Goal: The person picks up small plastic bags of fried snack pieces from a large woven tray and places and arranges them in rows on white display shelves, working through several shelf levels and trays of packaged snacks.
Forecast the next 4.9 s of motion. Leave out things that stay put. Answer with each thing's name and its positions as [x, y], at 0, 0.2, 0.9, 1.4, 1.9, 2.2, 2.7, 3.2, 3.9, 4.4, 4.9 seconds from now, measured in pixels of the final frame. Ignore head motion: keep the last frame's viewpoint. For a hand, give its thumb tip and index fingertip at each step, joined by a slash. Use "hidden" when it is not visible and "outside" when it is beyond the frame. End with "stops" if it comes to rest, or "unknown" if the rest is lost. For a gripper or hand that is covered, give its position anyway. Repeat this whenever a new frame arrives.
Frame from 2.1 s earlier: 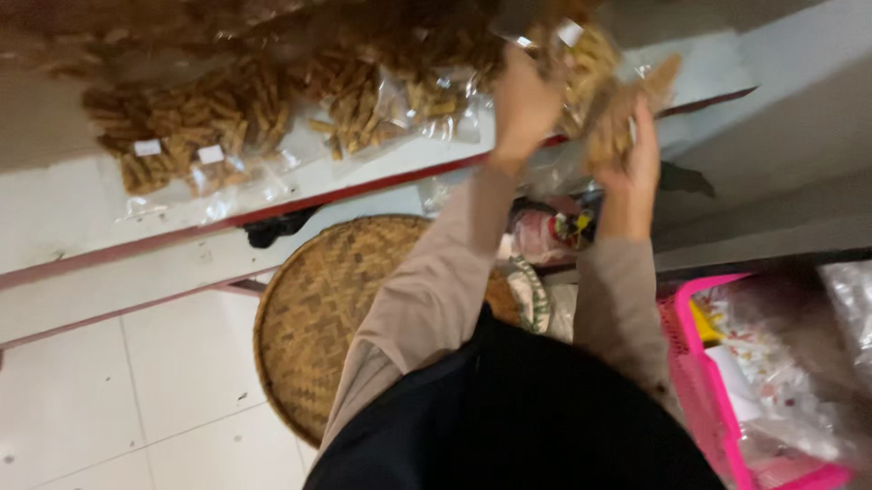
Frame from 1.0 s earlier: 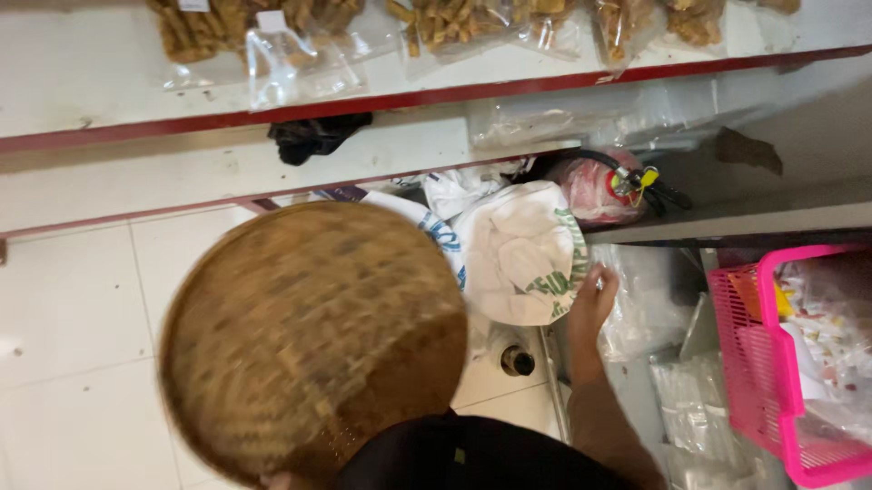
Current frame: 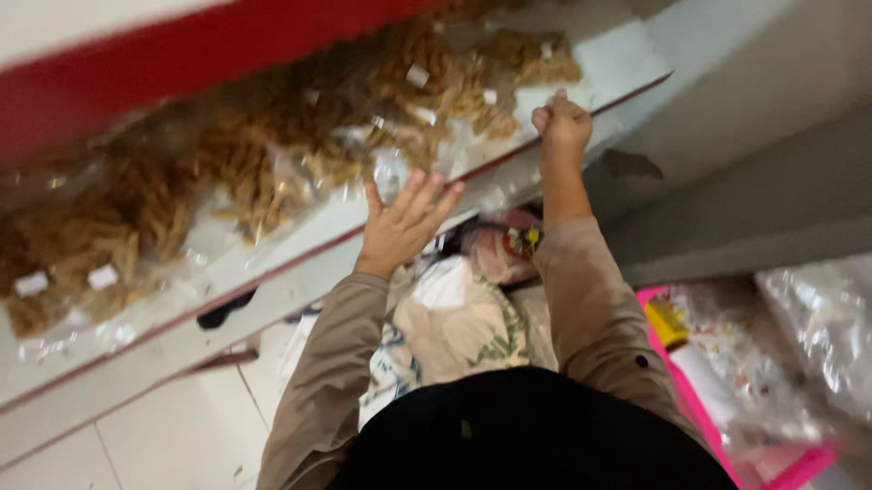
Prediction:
small clear bag of fried snacks: [484, 98] [484, 98] [484, 98] [484, 98] [484, 98] [487, 113] [535, 110] hidden hidden hidden hidden
bunch of clear snack bags: [409, 95] [409, 95] hidden hidden hidden [430, 124] [429, 101] [421, 126] [349, 162] [357, 114] [337, 84]
left hand: [437, 208]/[459, 187] [443, 212]/[467, 192] [438, 205]/[440, 169] [442, 198]/[448, 163] [464, 207]/[440, 142] [450, 134]/[407, 94] [457, 111]/[415, 95] [417, 117]/[379, 99] [325, 134]/[272, 116] [334, 94]/[290, 79] [292, 60]/[275, 61]
right hand: [566, 71]/[560, 104] [537, 55]/[541, 70] outside outside [510, 103]/[550, 83] [500, 115]/[536, 112] [556, 119]/[572, 109] [518, 124]/[491, 112] outside [426, 114]/[413, 84] outside

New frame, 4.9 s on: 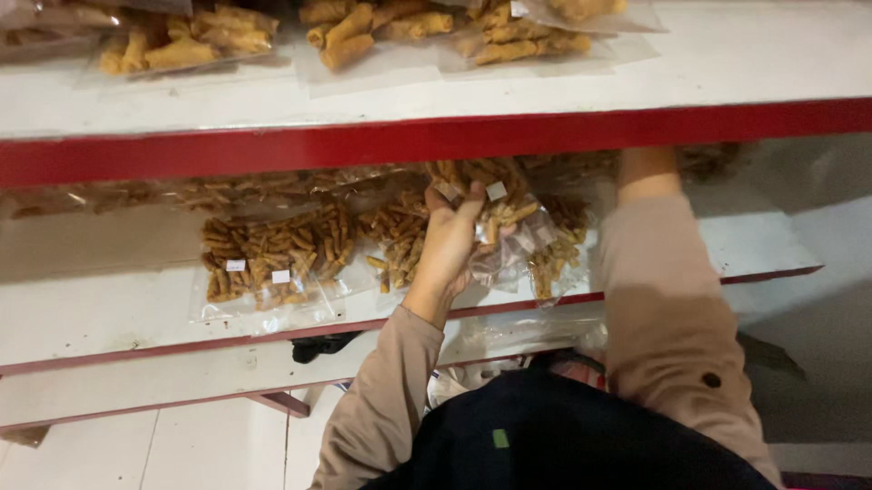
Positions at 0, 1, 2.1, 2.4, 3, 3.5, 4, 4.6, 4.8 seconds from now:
bunch of clear snack bags: [488, 207] [474, 238] hidden hidden hidden hidden hidden hidden hidden
small clear bag of fried snacks: hidden hidden [572, 238] [472, 232] hidden hidden hidden hidden hidden
small clear bag of fried snacks: [287, 278] [287, 278] [287, 278] [287, 278] [287, 278] [319, 286] [443, 195] hidden hidden
small clear bag of fried snacks: [232, 269] [232, 269] [232, 269] [232, 269] [243, 267] [250, 265] [241, 274] [172, 256] [259, 224]
left hand: [479, 183]/[461, 181] [492, 278]/[489, 201] [209, 182]/[167, 138] [217, 123]/[195, 98] [304, 313]/[259, 220] [285, 368]/[282, 280] [288, 344]/[269, 269] [187, 303]/[165, 277] [243, 232]/[236, 198]
right hand: [613, 35]/[628, 21] [539, 141]/[568, 87] [578, 262]/[598, 230] [470, 243]/[486, 205] [333, 91]/[350, 17] [337, 332]/[310, 299] [443, 147]/[442, 139] [404, 94]/[413, 81] [393, 158]/[396, 136]

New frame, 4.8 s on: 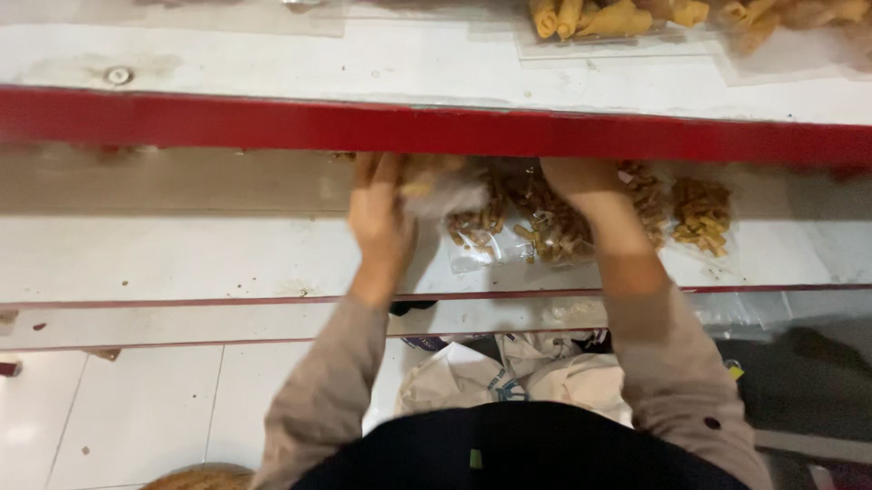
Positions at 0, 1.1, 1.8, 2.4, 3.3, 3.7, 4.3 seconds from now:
small clear bag of fried snacks: [477, 225] [477, 198] [673, 207] hidden hidden hidden hidden
small clear bag of fried snacks: [548, 225] [548, 225] hidden hidden [510, 249] hidden hidden
small clear bag of fried snacks: hidden [614, 208] [628, 215] [602, 212] [600, 251] [554, 210] hidden
left hand: [394, 186]/[396, 151] [500, 260]/[490, 208] [589, 228]/[605, 211] [601, 98]/[598, 60] [487, 292]/[494, 254] [344, 109]/[344, 78] [322, 90]/[313, 52]
right hand: [538, 121]/[542, 96] [634, 186]/[643, 155] [604, 246]/[625, 206] [568, 248]/[604, 199] [624, 284]/[596, 240] [563, 180]/[561, 149] [554, 100]/[564, 67]

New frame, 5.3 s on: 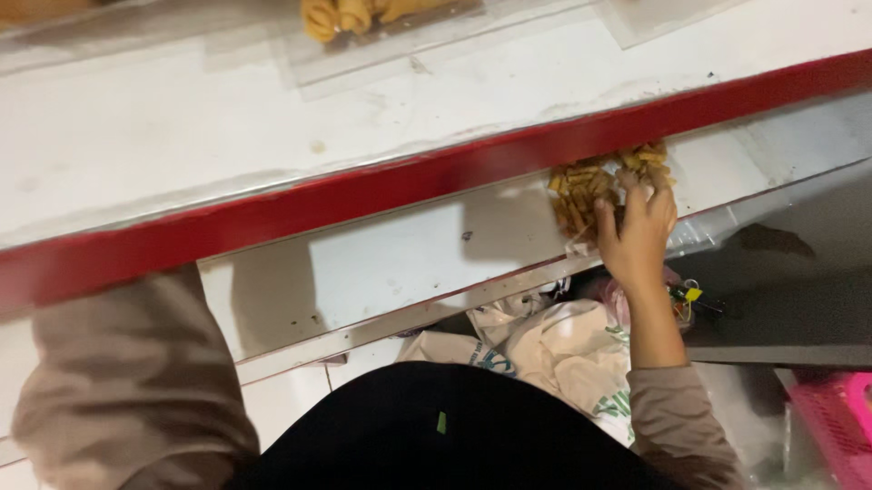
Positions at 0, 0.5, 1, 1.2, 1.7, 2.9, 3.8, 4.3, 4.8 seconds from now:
small clear bag of fried snacks: [580, 201] [580, 201] [580, 201] [580, 180] [652, 129] hidden hidden hidden hidden
small clear bag of fried snacks: [646, 166] [644, 163] [628, 145] [630, 149] [778, 142] hidden hidden hidden hidden
left hand: [159, 61]/[93, 0] [183, 77]/[103, 13] [517, 250]/[497, 168] [607, 275]/[620, 199] [601, 136]/[603, 124] [614, 182]/[619, 168] [674, 182]/[663, 181] [653, 164]/[649, 159] [689, 168]/[688, 126]
right hand: [599, 208]/[619, 176] [613, 205]/[624, 177] [640, 160]/[652, 122] [627, 189]/[636, 152] [819, 167]/[819, 143] [710, 111]/[767, 80] outside outside [599, 392]/[624, 362]

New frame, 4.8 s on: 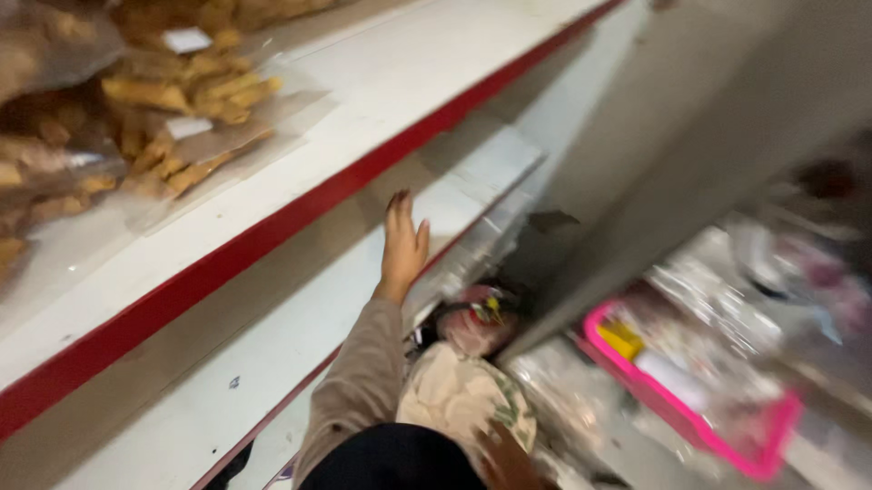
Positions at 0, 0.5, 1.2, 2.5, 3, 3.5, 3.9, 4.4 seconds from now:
left hand: [425, 223]/[406, 194] outside outside unknown
right hand: [467, 434]/[478, 392] outside unknown

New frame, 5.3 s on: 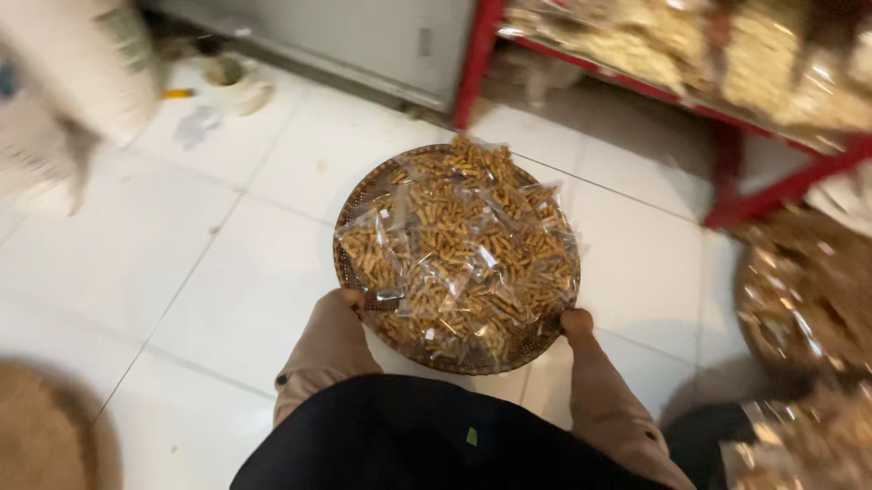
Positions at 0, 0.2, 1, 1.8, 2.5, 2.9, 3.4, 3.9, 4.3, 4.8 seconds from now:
dark round tray of snack bags: [458, 256] [401, 246] [168, 311] [19, 362] outside outside outside stops
left hand: [365, 303]/[345, 304] [315, 293]/[297, 299] [181, 431]/[177, 447] [102, 477]/[100, 478] [65, 433]/[51, 486] [18, 436]/outside outside outside outside outside
right hand: [558, 308]/[555, 316] [507, 279]/[515, 287] [304, 262]/[303, 235] [178, 262]/[173, 245] [100, 271]/[100, 245] [46, 273]/[47, 242] outside outside outside outside

